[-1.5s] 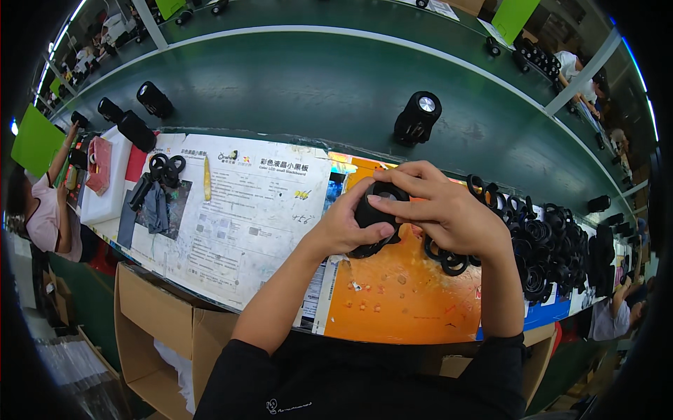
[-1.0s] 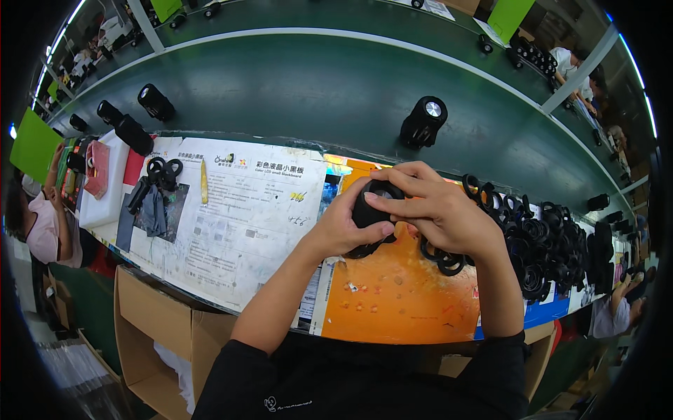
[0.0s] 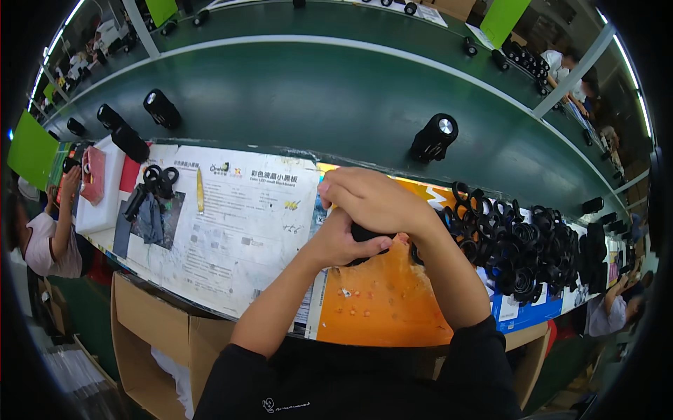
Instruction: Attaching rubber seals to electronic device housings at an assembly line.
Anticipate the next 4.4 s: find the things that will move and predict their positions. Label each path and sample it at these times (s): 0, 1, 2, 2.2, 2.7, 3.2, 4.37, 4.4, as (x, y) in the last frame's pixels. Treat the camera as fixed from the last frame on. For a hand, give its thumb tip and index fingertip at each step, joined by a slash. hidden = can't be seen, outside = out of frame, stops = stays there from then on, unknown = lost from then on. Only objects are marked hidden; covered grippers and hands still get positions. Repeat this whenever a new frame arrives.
black cylindrical speaker: (367, 239) (364, 202) (477, 164) stops
black cylindrical speaker: (433, 139) (447, 143) (412, 212) (380, 204) (356, 203) (349, 208) stops
left hand: (388, 244)/(378, 205) (356, 196)/(353, 172) (390, 195)/(394, 174) (346, 177)/(379, 183) (352, 187)/(357, 170) (320, 205)/(351, 168) (349, 211)/(362, 178) (350, 212)/(363, 178)
right hand: (327, 187)/(334, 201) (437, 139)/(459, 117) (395, 193)/(425, 160) (375, 212)/(411, 174) (354, 242)/(368, 206) (345, 249)/(373, 206) stops

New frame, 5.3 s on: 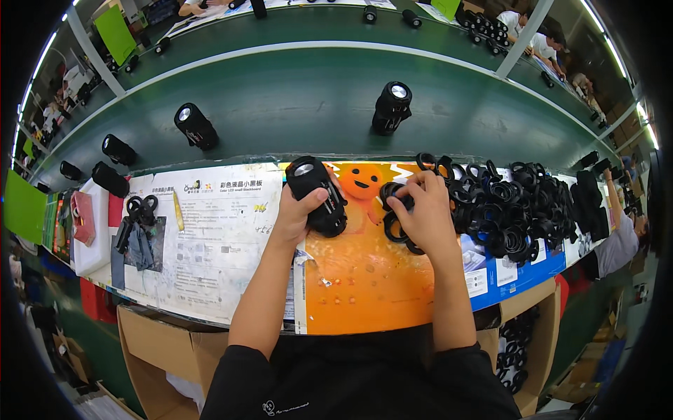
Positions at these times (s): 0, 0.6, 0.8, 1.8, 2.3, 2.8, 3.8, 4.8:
black cylindrical speaker: (317, 196) (307, 203) (308, 203) (320, 214) (307, 218) (310, 212) (324, 209) (371, 106)
black cylindrical speaker: (196, 127) (196, 127) (196, 127) (196, 127) (196, 127) (196, 127) (196, 127) (288, 111)
black rubber seal ring: (395, 196) (376, 186) (365, 174) (341, 175) (343, 178) (346, 178) hidden hidden
left hand: (324, 191)/(326, 170) (318, 184)/(326, 165) (323, 183)/(330, 168) (359, 211)/(346, 169) (361, 211)/(347, 166) (357, 202)/(349, 168) (366, 210)/(353, 182) (307, 116)/(281, 89)
right hand: (396, 200)/(403, 195) (369, 183)/(384, 186) (361, 170)/(379, 177) (349, 178)/(352, 177) (362, 201)/(334, 176) (364, 202)/(335, 183) (320, 136)/(315, 151) (362, 103)/(383, 76)

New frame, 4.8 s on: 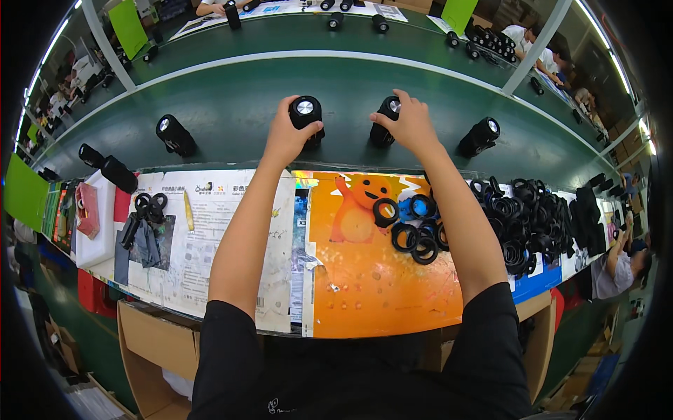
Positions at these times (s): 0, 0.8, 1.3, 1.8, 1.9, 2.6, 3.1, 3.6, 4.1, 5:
black cylindrical speaker: (386, 122) (448, 139) stops
black cylindrical speaker: (307, 121) (323, 200) (312, 203) (315, 203) (315, 202) (317, 205) (332, 209) (345, 218) (319, 229) (323, 219)
black rubber seal ring: (385, 212) (385, 212) (385, 212) (385, 212) (385, 212) (385, 212) (386, 212) (379, 187) (353, 192) (350, 190)
left hand: (322, 126)/(297, 98) (310, 176)/(322, 169) (285, 201)/(314, 166) (303, 196)/(320, 170) (304, 196)/(319, 171) (309, 205)/(325, 174) (326, 199)/(332, 182) (349, 219)/(345, 183) (357, 219)/(354, 182) (354, 217)/(346, 176)
right hand: (374, 117)/(395, 92) (331, 231)/(336, 204) (322, 247)/(338, 206) (325, 250)/(335, 209) (325, 251)/(337, 208) (327, 252)/(337, 210) (389, 222)/(392, 210) (392, 198)/(384, 190) (370, 200)/(363, 196) (371, 208)/(337, 194)

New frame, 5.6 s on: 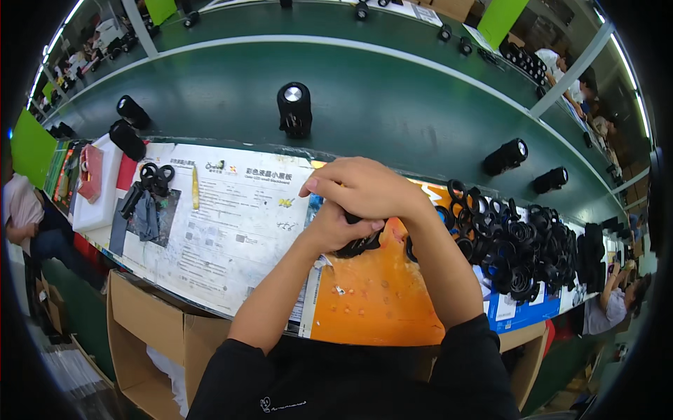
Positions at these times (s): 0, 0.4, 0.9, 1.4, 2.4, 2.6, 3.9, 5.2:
black cylindrical speaker: (357, 233) (373, 243) (365, 257) (344, 233) (396, 212) (392, 218) (464, 133) (516, 166)
black cylindrical speaker: (294, 110) (294, 110) (294, 110) (294, 110) (294, 110) (294, 110) (385, 130) (355, 207)
left hand: (377, 223)/(374, 199) (382, 227)/(376, 193) (384, 231)/(374, 190) (318, 164)/(357, 177) (363, 197)/(361, 171) (343, 189)/(354, 173) (379, 116)/(358, 108) (312, 202)/(339, 164)
right hand: (314, 185)/(315, 194) (334, 179)/(323, 185) (335, 186)/(328, 189) (383, 194)/(375, 183) (408, 215)/(386, 211) (401, 225)/(406, 216) (423, 144)/(439, 115) (336, 254)/(359, 207)

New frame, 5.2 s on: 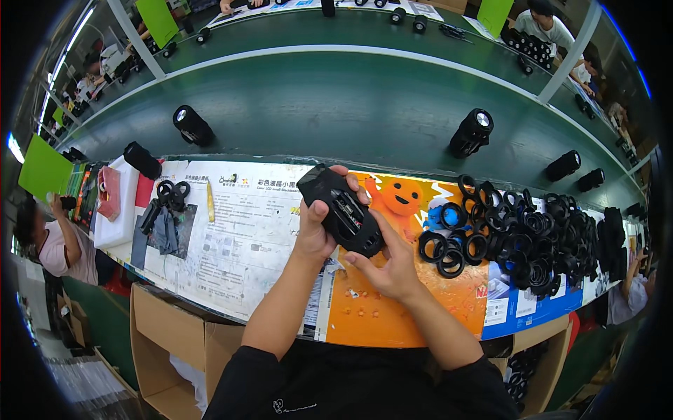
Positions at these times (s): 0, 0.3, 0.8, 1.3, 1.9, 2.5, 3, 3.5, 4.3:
black cylindrical speaker: (341, 210) (340, 213) (339, 216) (347, 217) (349, 220) (353, 223) (349, 221) (360, 234) (348, 236)
black rubber seal ring: hidden hidden hidden hidden hidden (403, 206) (399, 214) (382, 194) (384, 202)
left hand: (316, 207)/(344, 168) (331, 210)/(350, 173) (338, 214)/(355, 177) (343, 213)/(357, 178) (345, 203)/(353, 176) (361, 206)/(366, 170) (356, 194)/(366, 171) (395, 225)/(380, 176) (395, 230)/(388, 186)
right hand: (347, 257)/(368, 209) (350, 257)/(371, 207) (351, 258)/(372, 206) (353, 257)/(373, 208) (387, 237)/(392, 214) (410, 219)/(411, 204) (403, 222)/(407, 214) (396, 191)/(393, 189) (401, 220)/(401, 207)

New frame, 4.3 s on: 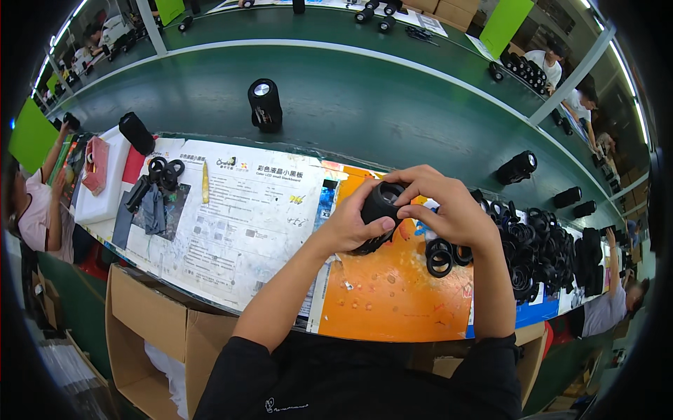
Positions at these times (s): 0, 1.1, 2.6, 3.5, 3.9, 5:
black cylindrical speaker: (376, 217) (378, 217) (377, 220) (367, 199) (423, 141) (444, 139)
black cylindrical speaker: (265, 105) (265, 105) (265, 105) (265, 105) (265, 105) (376, 194)
left hand: (396, 224)/(388, 184) (397, 225)/(391, 182) (404, 233)/(394, 201) (342, 172)/(366, 161) (350, 138)/(328, 113) (355, 175)/(360, 166)
right hand: (405, 214)/(406, 203) (413, 219)/(382, 203) (360, 166)/(357, 179) (405, 203)/(373, 203) (425, 127)/(449, 121) (362, 230)/(376, 202)

